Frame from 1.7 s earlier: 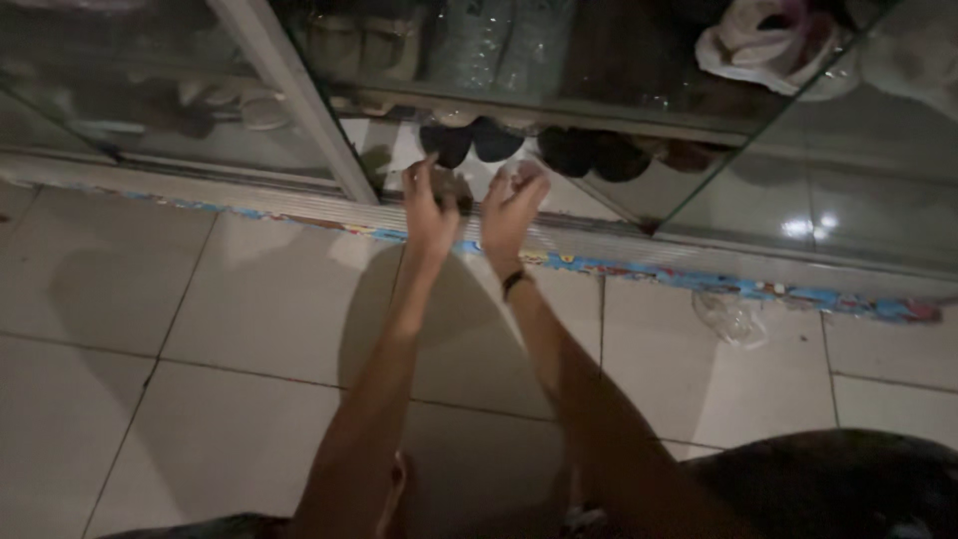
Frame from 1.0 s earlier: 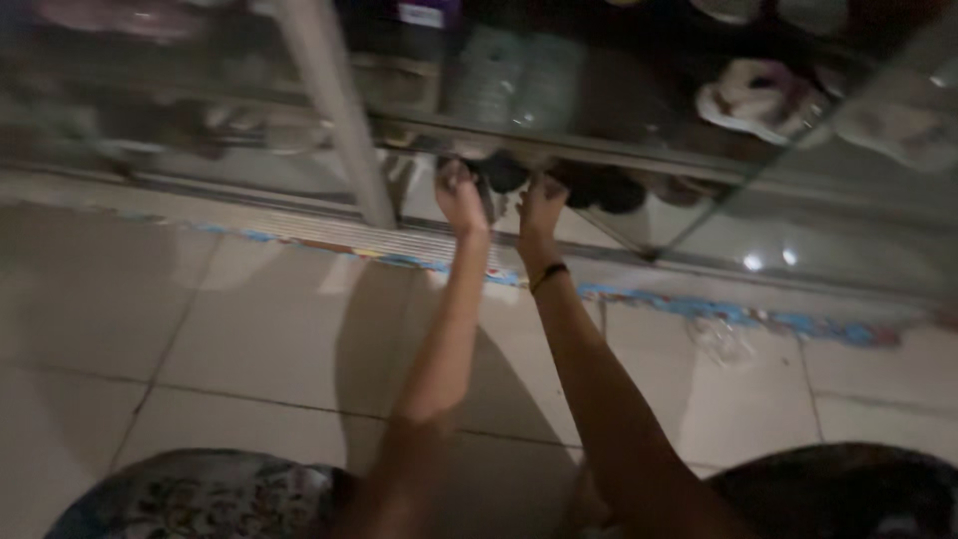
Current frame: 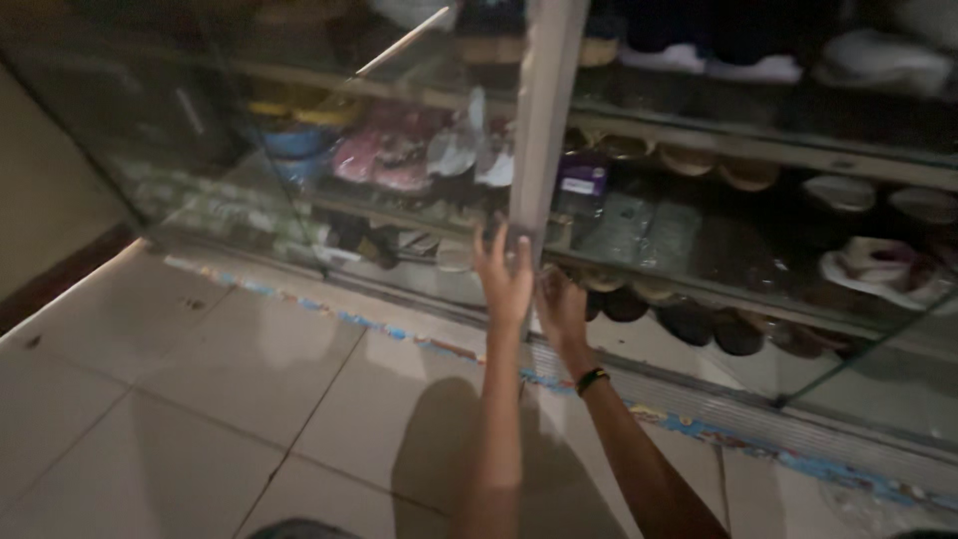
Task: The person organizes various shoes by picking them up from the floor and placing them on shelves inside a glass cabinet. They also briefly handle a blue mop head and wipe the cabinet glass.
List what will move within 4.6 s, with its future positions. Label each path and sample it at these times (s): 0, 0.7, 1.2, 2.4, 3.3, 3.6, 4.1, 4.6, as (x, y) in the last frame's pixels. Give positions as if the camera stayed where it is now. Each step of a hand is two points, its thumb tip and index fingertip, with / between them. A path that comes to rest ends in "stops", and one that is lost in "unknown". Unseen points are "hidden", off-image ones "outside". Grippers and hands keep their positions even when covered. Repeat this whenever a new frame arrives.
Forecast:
sliding glass door with handle: (898, 389) (898, 389) outside outside (869, 230) (795, 197) stops
sliding glass door with handle: (389, 142) (389, 142) (389, 142) (389, 142) (389, 142) (389, 142) (389, 142) (423, 102)
left hand: (522, 236)/(500, 215) outside outside outside (648, 201)/(646, 181) (569, 161)/(562, 156) (570, 95)/(533, 111) (533, 50)/(483, 70)
right hand: (533, 282)/(537, 279) outside outside outside (688, 192)/(721, 143) (672, 175)/(689, 133) (606, 155)/(614, 98) (504, 108)/(547, 77)

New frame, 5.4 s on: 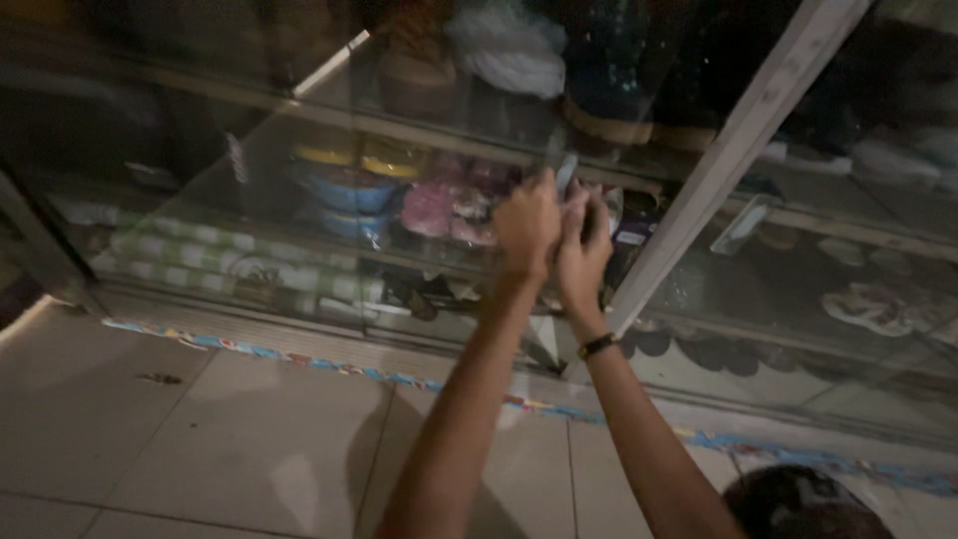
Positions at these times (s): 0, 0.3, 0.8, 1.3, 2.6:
sliding glass door with handle: (434, 172) (386, 154) (237, 146) (191, 96) (165, 41)
left hand: (582, 189)/(548, 188) (542, 183)/(523, 177) (429, 146)/(404, 154) (359, 122)/(341, 131) outside
right hand: (578, 205)/(587, 186) (546, 202)/(549, 181) (427, 174)/(433, 149) (366, 139)/(370, 110) outside

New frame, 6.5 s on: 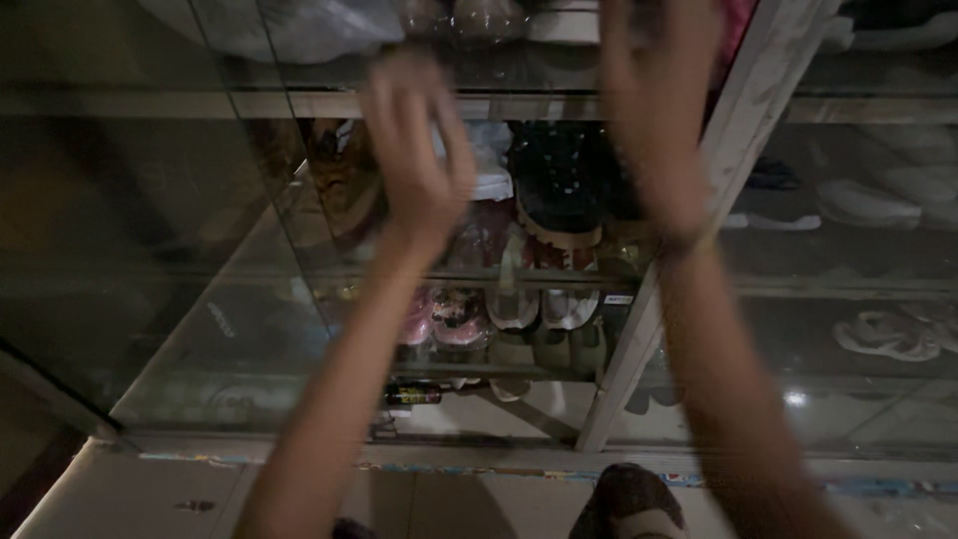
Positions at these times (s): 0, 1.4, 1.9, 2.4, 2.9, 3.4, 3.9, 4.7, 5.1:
dark boot with tan sole: (557, 187) (550, 177) (550, 186) (542, 179) (520, 201) (520, 201) (520, 201) hidden hidden
dark boot with tan sole: hidden (615, 177) (617, 185) (615, 178) (586, 206) (586, 206) (586, 206) hidden hidden
white plastic bag bundle: (482, 162) (482, 162) (482, 162) (482, 162) (482, 162) (442, 175) (430, 157) hidden hidden
left hand: (447, 105)/(436, 78) (561, 242)/(558, 192) (554, 240)/(559, 192) (540, 235)/(551, 191) (338, 206)/(313, 188) (341, 201)/(314, 174) (352, 203)/(325, 177) (477, 340)/(474, 337) (501, 332)/(482, 329)
right hand: outside (601, 220)/(646, 188) (596, 222)/(652, 192) (586, 221)/(631, 192) (344, 213)/(344, 198) (358, 191)/(361, 166) (445, 168)/(456, 143) (527, 319)/(545, 306) (563, 331)/(560, 344)

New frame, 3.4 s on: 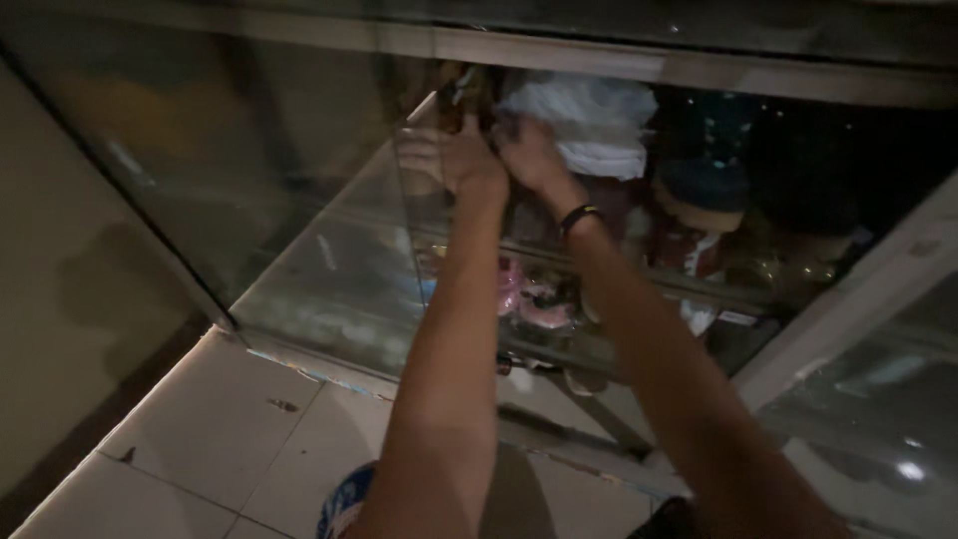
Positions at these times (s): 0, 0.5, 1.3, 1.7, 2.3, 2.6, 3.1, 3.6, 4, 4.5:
white plastic bag bundle: (581, 127) (567, 105) hidden hidden hidden hidden hidden hidden hidden hidden
red and white sneaker: (643, 291) (643, 291) (643, 291) (615, 291) (603, 299) (566, 279) (613, 292) stops
red and white sneaker: (696, 314) (696, 314) (696, 314) (679, 301) (701, 318) (701, 320) (681, 308) (675, 296) (684, 289) (678, 294)
left hand: (476, 138)/(455, 104) (488, 141)/(465, 108) (597, 315)/(591, 310) (613, 311)/(588, 303) (581, 323)/(590, 329) (560, 311)/(560, 308) (610, 316)/(596, 309) (620, 298)/(615, 304) (630, 301)/(605, 298) (636, 303)/(615, 297)
right hand: (498, 129)/(504, 102) (592, 118)/(612, 90) (652, 303)/(674, 294) (680, 325)/(670, 337) (704, 372)/(689, 359) (702, 380)/(685, 363) (689, 345)/(676, 348) (673, 306)/(680, 304) (677, 302)/(714, 308) (683, 310)/(690, 311)

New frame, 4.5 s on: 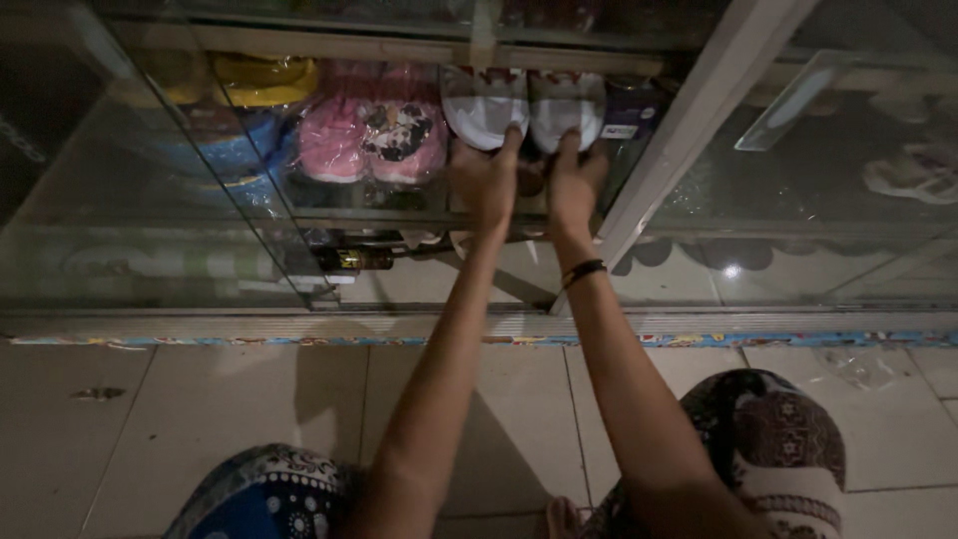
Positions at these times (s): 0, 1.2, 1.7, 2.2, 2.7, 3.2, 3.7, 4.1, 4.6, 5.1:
red and white sneaker: (485, 105) (475, 105) (489, 102) (492, 107) (483, 107) (488, 110) (492, 118) (486, 101) (482, 135) (503, 132)
red and white sneaker: (566, 109) (572, 102) (573, 99) (577, 106) (575, 107) (569, 114) (569, 120) (561, 99) (550, 130) (558, 131)
left hand: (514, 125)/(488, 126) (485, 119)/(444, 116) (498, 116)/(475, 108) (516, 132)/(491, 133) (515, 127)/(483, 118) (518, 140)/(483, 124) (527, 159)/(487, 160) (534, 126)/(476, 76) (506, 94)/(489, 52) (519, 83)/(491, 41)
right hand: (575, 129)/(583, 136) (558, 121)/(622, 124) (576, 89)/(611, 105) (579, 109)/(618, 103) (552, 131)/(613, 104) (587, 118)/(611, 120) (580, 119)/(619, 120) (533, 135)/(609, 88) (504, 129)/(554, 122) (556, 110)/(592, 105)

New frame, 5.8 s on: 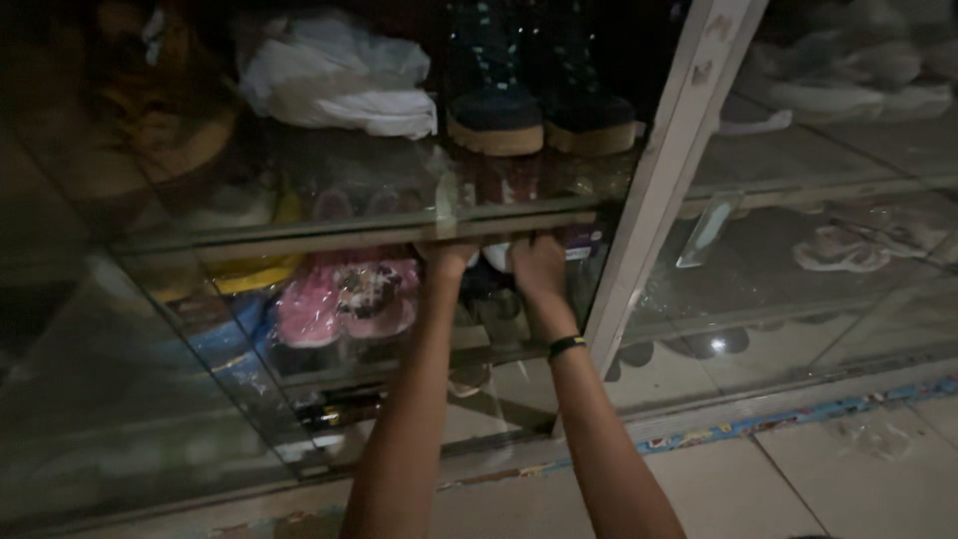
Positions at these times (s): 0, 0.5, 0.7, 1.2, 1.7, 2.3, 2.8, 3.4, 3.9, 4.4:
red and white sneaker: (461, 252) (452, 247) (452, 248) (450, 244) (434, 236) stops
beige sandal: (469, 376) (469, 376) (469, 376) (469, 376) (469, 376) (456, 372) (499, 363) hidden hidden hidden
left hand: (484, 225)/(463, 199) (470, 288)/(432, 243) (467, 284)/(438, 253) (473, 276)/(442, 246) (368, 312)/(354, 304) (415, 410)/(424, 411) (450, 362)/(445, 362) (454, 358)/(444, 348) (452, 353)/(454, 352) (458, 364)/(456, 370)
right hand: (519, 241)/(528, 243) (489, 253)/(541, 229) (488, 254)/(547, 232) (491, 253)/(540, 238) (468, 330)/(471, 317) (454, 362)/(462, 362) (488, 361)/(498, 353) (489, 340)/(505, 339) (482, 351)/(501, 357) (497, 344)/(517, 355)

